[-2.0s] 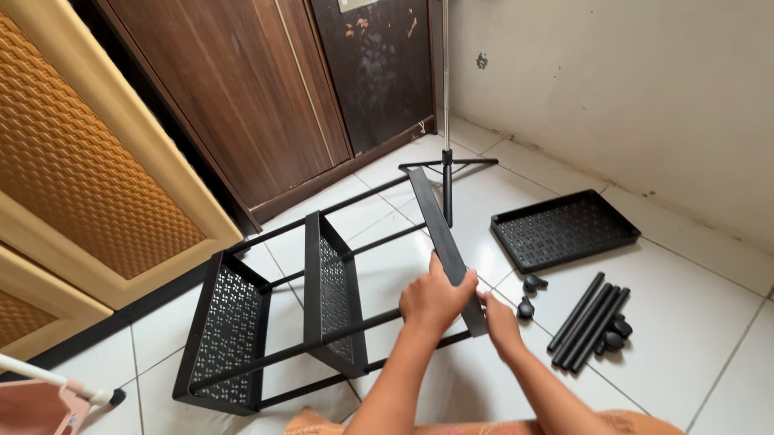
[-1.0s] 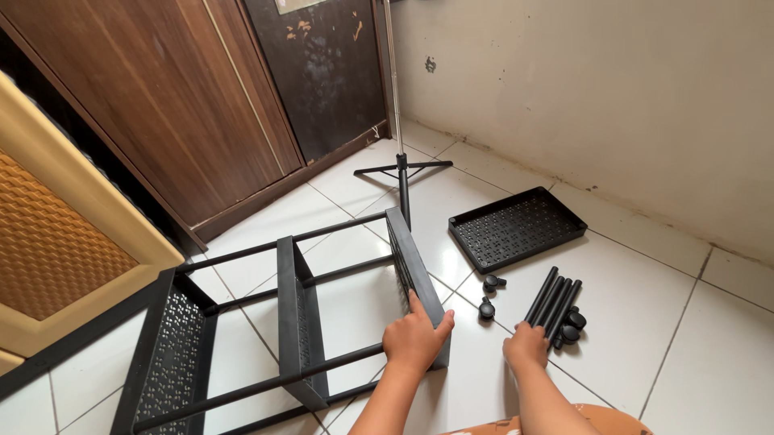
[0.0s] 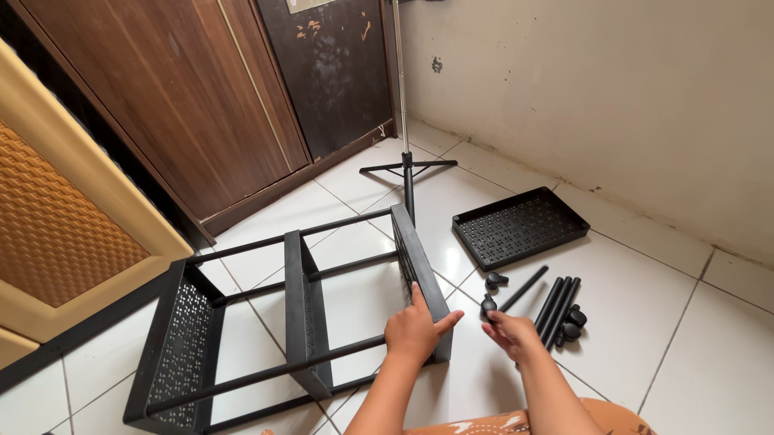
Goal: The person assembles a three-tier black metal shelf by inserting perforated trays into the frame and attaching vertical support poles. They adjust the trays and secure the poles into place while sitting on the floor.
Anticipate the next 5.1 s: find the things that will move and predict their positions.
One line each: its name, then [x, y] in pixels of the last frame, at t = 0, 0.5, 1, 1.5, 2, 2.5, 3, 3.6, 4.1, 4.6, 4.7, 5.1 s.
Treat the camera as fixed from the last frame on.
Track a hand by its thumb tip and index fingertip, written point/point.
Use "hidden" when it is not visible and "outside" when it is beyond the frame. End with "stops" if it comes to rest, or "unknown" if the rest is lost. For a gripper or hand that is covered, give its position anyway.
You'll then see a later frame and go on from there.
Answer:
left hand: [463, 316]/[410, 285] [455, 326]/[429, 282] stops
right hand: [489, 312]/[488, 318] [460, 307]/[456, 302] [460, 308]/[460, 304] [458, 308]/[457, 305] [459, 308]/[457, 305] [458, 309]/[456, 307] [468, 294]/[453, 310] [460, 302]/[451, 311] [458, 302]/[450, 312] [458, 302]/[451, 313] [468, 297]/[463, 302] [476, 301]/[474, 295]

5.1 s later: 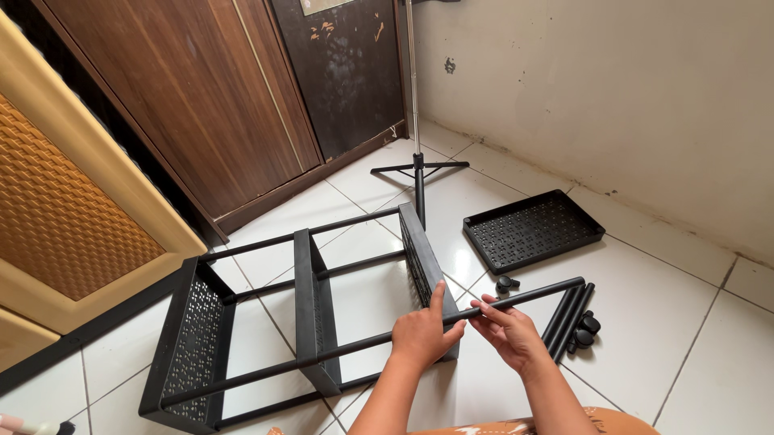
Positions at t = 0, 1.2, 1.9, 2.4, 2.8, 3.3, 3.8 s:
black three-tier shelf frame: [314, 312] [313, 312] [312, 313] [313, 311] [311, 311] [309, 312] [296, 301]
black support pole: [522, 297] [519, 295] [517, 295] [518, 294] [517, 289] [513, 292] [504, 256]
left hand: [462, 326]/[436, 281] [462, 324]/[436, 281] [461, 323]/[435, 281] [463, 322]/[435, 280] [460, 316]/[433, 280] [459, 319]/[430, 283] [443, 286]/[413, 260]
right hand: [485, 305]/[483, 298] [491, 298]/[485, 297] [487, 297]/[486, 302] [486, 297]/[482, 303] [504, 288]/[492, 288] [496, 293]/[485, 297] [440, 341]/[439, 329]

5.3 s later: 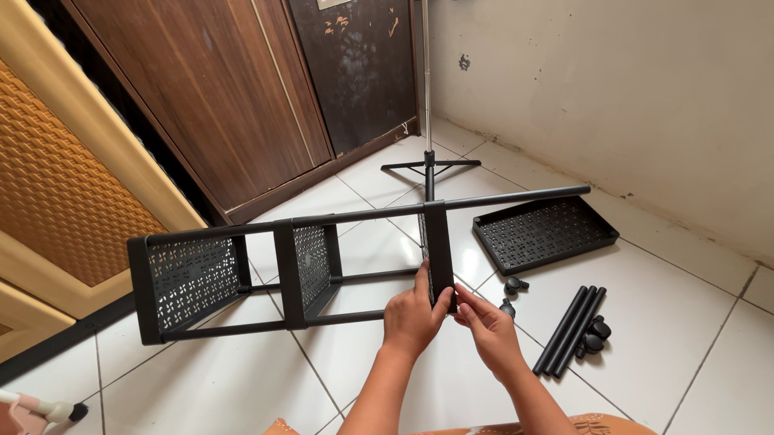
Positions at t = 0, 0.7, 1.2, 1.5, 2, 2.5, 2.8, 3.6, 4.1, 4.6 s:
black three-tier shelf frame: [308, 272] [314, 271] [310, 282] [309, 291] [307, 298] stops
black support pole: [560, 330] [560, 330] [560, 330] [567, 332] [559, 333] [549, 290] [572, 261] [565, 262] stops
left hand: [449, 291]/[423, 260] [471, 285]/[433, 253] [474, 281]/[433, 256] [471, 279]/[430, 257] [463, 268]/[430, 249] [468, 285]/[444, 249] [474, 304]/[446, 244] [472, 300]/[443, 244] stops
right hand: [461, 305]/[456, 286] [548, 343]/[558, 329] [544, 354]/[563, 343] [543, 356]/[560, 345] [541, 357]/[560, 340] [521, 306]/[523, 308] [519, 279]/[527, 274] [490, 289]/[504, 272] [486, 287]/[498, 276] [484, 286]/[495, 276]

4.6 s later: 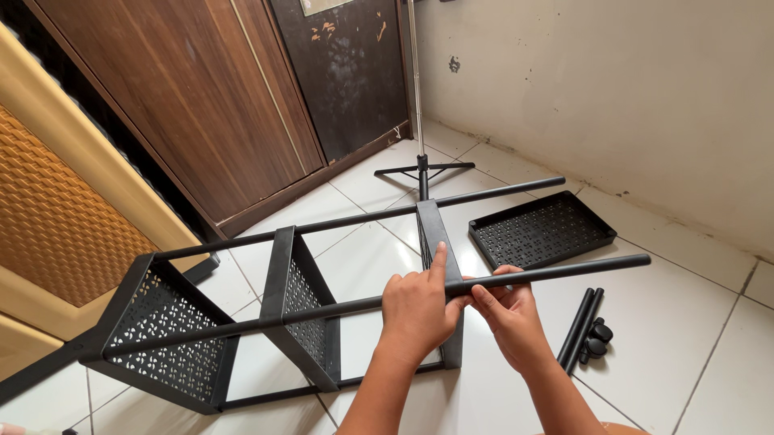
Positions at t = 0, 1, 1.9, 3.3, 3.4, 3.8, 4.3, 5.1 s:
black three-tier shelf frame: [300, 308] [299, 307] [299, 307] [292, 298] [297, 295] [298, 293] [297, 291] [303, 286]
black support pole: [502, 191] [501, 188] [500, 193] [488, 174] [491, 180] [487, 177] [487, 174] [455, 186]
black support pole: [556, 273] [551, 269] [541, 270] [524, 225] [525, 221] [521, 210] [522, 211] [464, 158]
left hand: [467, 303]/[437, 247] [465, 298]/[436, 245] [467, 302]/[435, 247] [437, 268]/[418, 253] [431, 273]/[419, 268] [435, 371]/[415, 336] [426, 369]/[418, 366] [431, 334]/[424, 332]
right hand: [481, 288]/[492, 277] [475, 288]/[484, 275] [522, 271]/[517, 265] [443, 327]/[437, 314] [441, 325]/[436, 313] [442, 315]/[448, 301] [433, 342]/[447, 319] [446, 333]/[454, 326]

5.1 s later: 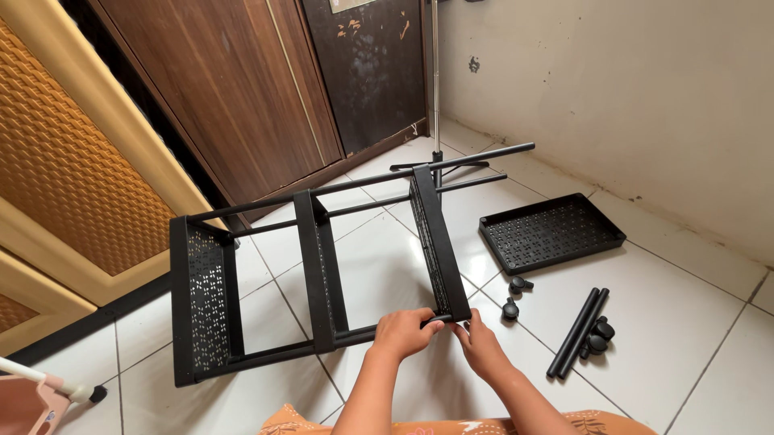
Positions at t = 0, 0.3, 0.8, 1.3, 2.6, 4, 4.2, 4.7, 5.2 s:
black three-tier shelf frame: [321, 271] [322, 269] [321, 295] [310, 296] [289, 287] [282, 282] [293, 280] [318, 275] [307, 286]
black support pole: [472, 184] [475, 188] [462, 219] [456, 209] [474, 261] [465, 309] [481, 312] [502, 322] [500, 344]
black support pole: [481, 156] [483, 157] [461, 179] [444, 163] [460, 198] [450, 254] [460, 259] [485, 266] [494, 275]
black support pole: [573, 332] [573, 332] [573, 332] [573, 332] [573, 332] [573, 332] [573, 332] [593, 330] [620, 285]
black perforated tray: [551, 233] [551, 233] [551, 233] [551, 233] [551, 233] [551, 233] [551, 233] [573, 240] [557, 235]
left hand: [441, 324]/[434, 322] [444, 322]/[434, 319] [439, 314]/[428, 315] [423, 293]/[410, 298] [399, 339]/[413, 311] [406, 263]/[386, 247] [416, 263]/[396, 247] [437, 274]/[416, 258] [449, 300]/[427, 285]
right hand: [455, 324]/[463, 319] [454, 324]/[461, 316] [447, 323]/[453, 320] [445, 323]/[456, 309] [435, 319]/[431, 299] [487, 311]/[486, 299] [562, 350]/[576, 340] [568, 363]/[594, 360] [553, 292]/[569, 291]

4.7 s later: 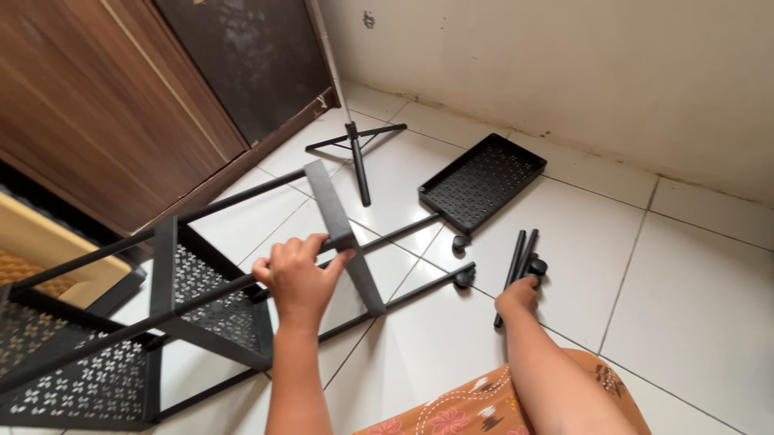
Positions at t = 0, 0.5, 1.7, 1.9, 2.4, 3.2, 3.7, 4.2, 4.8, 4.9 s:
black three-tier shelf frame: [212, 294] [197, 311] [189, 327] [189, 324] [192, 320] [183, 320] [184, 316] [186, 316] [183, 320] [182, 321]
black support pole: [429, 286] [428, 312] [411, 330] [408, 329] [415, 321] [415, 316] stops
black support pole: [510, 277] [505, 244] [309, 372] [311, 365] [302, 314] [278, 263] [345, 241] [303, 248] [325, 252] [315, 258]
left hand: [352, 254]/[327, 242] [367, 281]/[342, 270] [366, 277]/[338, 267] [364, 277]/[338, 268] [364, 272]/[337, 263] [367, 271]/[331, 271] [365, 268]/[329, 265] [367, 269]/[332, 266] [366, 269]/[328, 266] [366, 269]/[327, 262]
right hand: [507, 297]/[529, 287] [477, 238]/[492, 233] [390, 244]/[400, 230] [388, 244]/[396, 233] [383, 245]/[389, 239] [413, 231]/[406, 226] [387, 260]/[387, 269] [373, 255]/[367, 239] [367, 259]/[364, 245] [376, 265]/[379, 242]

